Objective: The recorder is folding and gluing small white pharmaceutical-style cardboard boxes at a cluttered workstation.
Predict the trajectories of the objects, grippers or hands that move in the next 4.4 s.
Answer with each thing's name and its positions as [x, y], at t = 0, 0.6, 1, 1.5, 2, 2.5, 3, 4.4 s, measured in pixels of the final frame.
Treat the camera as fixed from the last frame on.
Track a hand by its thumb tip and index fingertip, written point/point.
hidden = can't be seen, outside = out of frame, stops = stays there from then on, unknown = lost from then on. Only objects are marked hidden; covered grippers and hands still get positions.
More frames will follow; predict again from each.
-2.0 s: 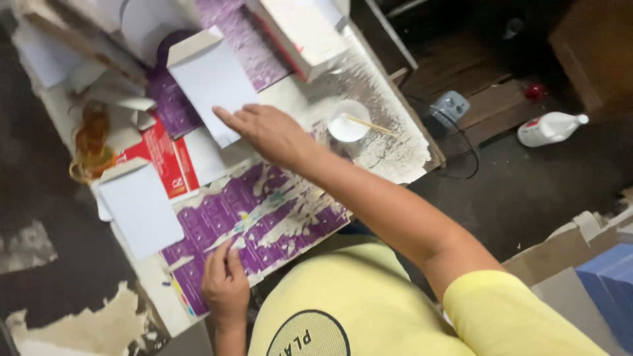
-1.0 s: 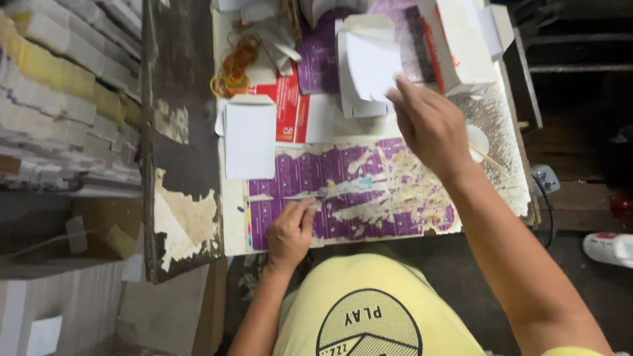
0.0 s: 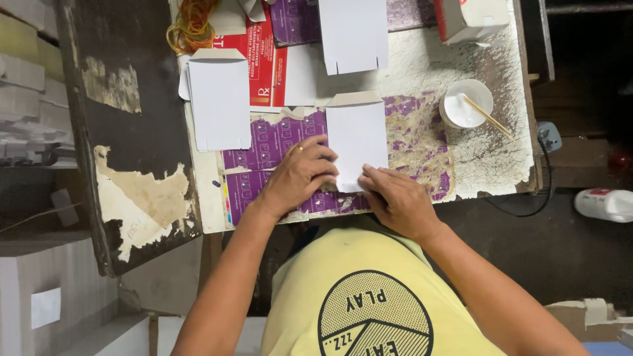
left hand: [335, 182]/[334, 172] [342, 175]/[342, 169] [342, 177]/[342, 172] [342, 175]/[345, 169] [323, 173]/[364, 176] [322, 174]/[364, 179] [333, 178]/[367, 175] [346, 169]/[368, 169]
right hand: [368, 192]/[365, 166] [396, 176]/[390, 138] [389, 180]/[379, 136] [377, 169]/[384, 117] [372, 173]/[379, 119] [370, 177]/[380, 118] [378, 173]/[377, 134] [444, 134]/[431, 111]

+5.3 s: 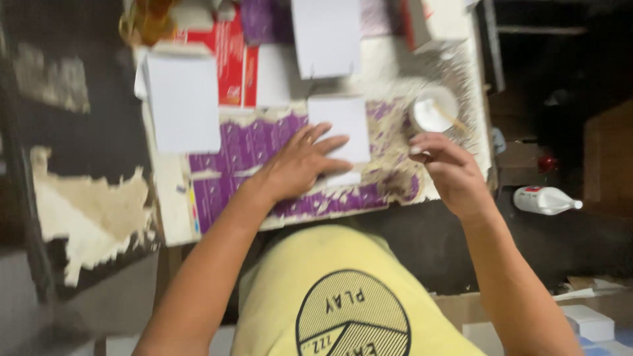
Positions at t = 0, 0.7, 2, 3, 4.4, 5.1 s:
left hand: [316, 167]/[349, 169] [325, 172]/[354, 173] [326, 174]/[355, 175] [322, 176]/[357, 176] [333, 176]/[351, 171] [330, 175]/[333, 167]
right hand: [439, 165]/[422, 149] [385, 196]/[364, 181] [376, 201]/[357, 189] [360, 203]/[340, 189] [354, 197]/[351, 156] [360, 178]/[374, 135]

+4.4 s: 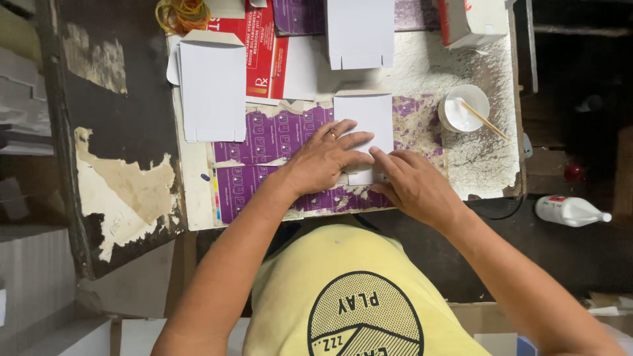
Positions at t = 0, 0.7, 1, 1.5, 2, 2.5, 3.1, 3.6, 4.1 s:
flat white cardboard box: [364, 131] [368, 128] [368, 125] [366, 125] [366, 126] [365, 125] [359, 126] [340, 135] [354, 126]
flat white cardboard box: [360, 25] [360, 25] [360, 25] [360, 25] [360, 25] outside outside [379, 138] [391, 150]
left hand: [353, 166]/[372, 162] [351, 165]/[355, 158] [360, 193]/[367, 168] [363, 206]/[364, 168] [354, 212]/[366, 169] [356, 217]/[365, 167] [355, 217]/[361, 168] [360, 218]/[370, 180] [361, 223]/[369, 177]
right hand: [375, 188]/[376, 146] [381, 170]/[400, 126] [381, 166]/[399, 122] [378, 170]/[401, 121] [380, 165]/[399, 116] [371, 58]/[365, 5] [368, 55]/[360, 15] [392, 186]/[390, 160] [415, 193]/[416, 181]

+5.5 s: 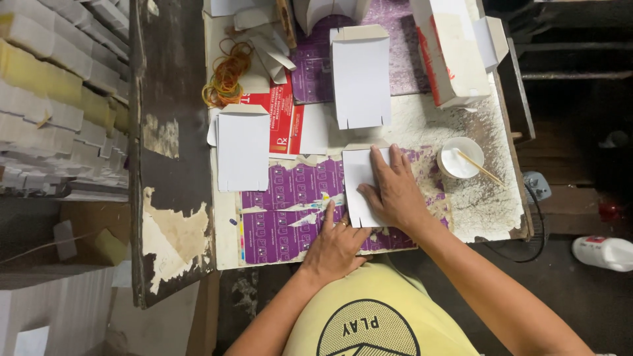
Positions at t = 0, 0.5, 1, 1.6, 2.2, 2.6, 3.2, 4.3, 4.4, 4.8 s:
left hand: [367, 263]/[370, 226] [374, 263]/[340, 198] [375, 241]/[368, 209] [374, 239]/[365, 213] [364, 229]/[370, 208] [353, 224]/[371, 190] [363, 216]/[367, 204] stops
right hand: [360, 189]/[377, 147] [360, 186]/[375, 146] [389, 149]/[401, 118] [380, 146]/[369, 122] [407, 201]/[403, 166] [395, 229]/[404, 185] [394, 230]/[402, 185] [409, 215]/[398, 173] [409, 215]/[398, 173] [398, 209]/[405, 160]

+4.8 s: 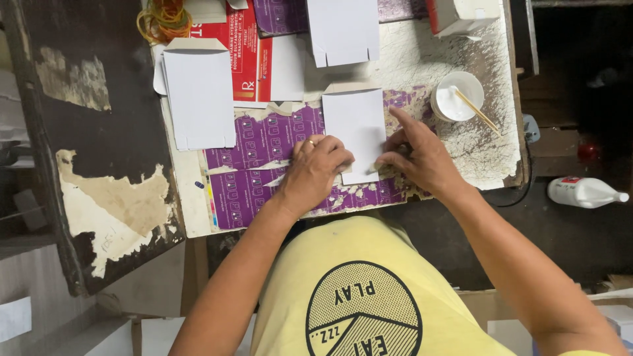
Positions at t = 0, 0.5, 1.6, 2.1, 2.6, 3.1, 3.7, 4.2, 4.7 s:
left hand: [341, 167]/[350, 163] [323, 171]/[369, 170] [333, 172]/[371, 175] [331, 173]/[368, 177] [331, 173]/[368, 175] [332, 173]/[370, 175] [336, 174]/[370, 175] [329, 175]/[371, 175] [334, 178]/[370, 176]
right hand: [381, 164]/[391, 108] [375, 164]/[389, 106] [380, 173]/[390, 133] [382, 175]/[390, 137] [400, 198]/[376, 180] [403, 198]/[378, 181] [401, 201]/[376, 186] [375, 205]/[353, 188] [371, 209]/[349, 195]

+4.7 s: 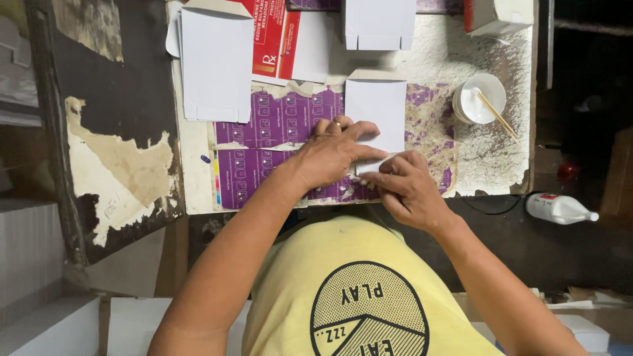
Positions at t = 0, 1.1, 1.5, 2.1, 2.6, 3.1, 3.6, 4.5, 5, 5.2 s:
flat white cardboard box: [380, 14] [380, 14] [380, 14] [380, 14] [380, 14] [380, 14] outside [386, 121] [384, 124] [381, 124]
left hand: [348, 160]/[385, 159] [347, 161]/[384, 161] [343, 163]/[378, 151] [352, 192]/[364, 166] [352, 200]/[365, 167] [351, 194]/[363, 164] [352, 196]/[360, 166] [356, 188]/[344, 173] [357, 189]/[341, 175] [353, 186]/[345, 168]
right hand: [384, 193]/[363, 178] [379, 179]/[396, 135] [379, 165]/[405, 122] [374, 174]/[402, 121] [377, 172]/[395, 108] [400, 144]/[406, 88] [378, 50]/[365, 5] [387, 162]/[385, 124] [373, 136]/[380, 96] [372, 137]/[381, 96]

